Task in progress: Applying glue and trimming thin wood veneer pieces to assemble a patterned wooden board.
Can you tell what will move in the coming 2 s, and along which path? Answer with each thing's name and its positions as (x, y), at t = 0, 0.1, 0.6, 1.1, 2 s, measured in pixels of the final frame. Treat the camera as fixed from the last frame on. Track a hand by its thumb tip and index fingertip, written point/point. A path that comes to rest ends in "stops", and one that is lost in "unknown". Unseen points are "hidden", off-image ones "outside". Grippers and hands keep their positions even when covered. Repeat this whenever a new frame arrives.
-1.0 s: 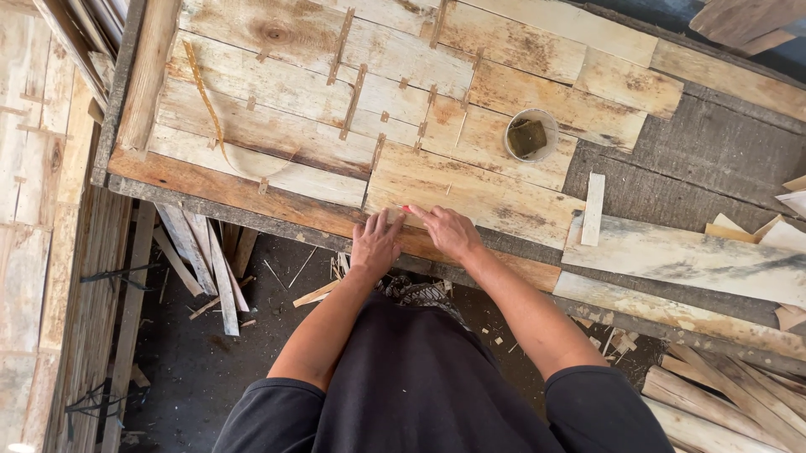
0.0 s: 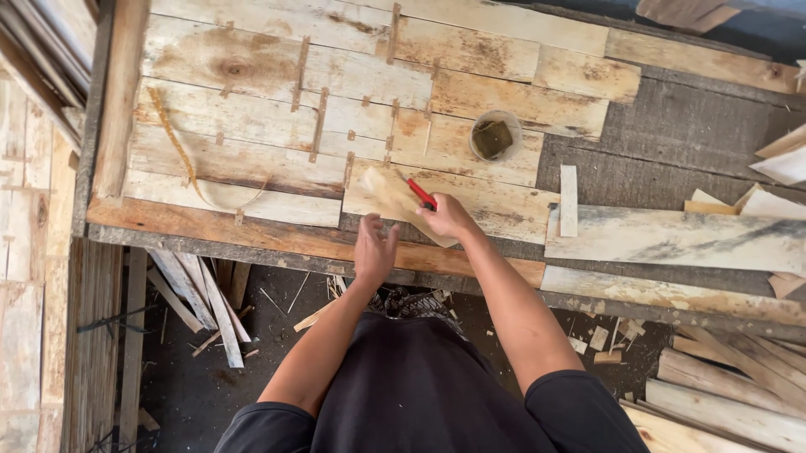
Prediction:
red utility knife: (421, 193) (435, 186) (537, 202) (584, 203) (462, 175)
tan veneer strip: (405, 205) (416, 198) (441, 184) (448, 176) (436, 182)
small white veneer strip: (568, 200) (568, 200) (568, 200) (574, 183) (422, 162)
left hand: (396, 229)/(376, 220) (415, 222)/(393, 205) (431, 199)/(430, 195) (444, 206)/(436, 188) (428, 171)/(420, 167)
right hand: (419, 216)/(425, 217) (428, 206)/(434, 207) (525, 205)/(533, 214) (569, 211)/(587, 212) (450, 180)/(458, 184)

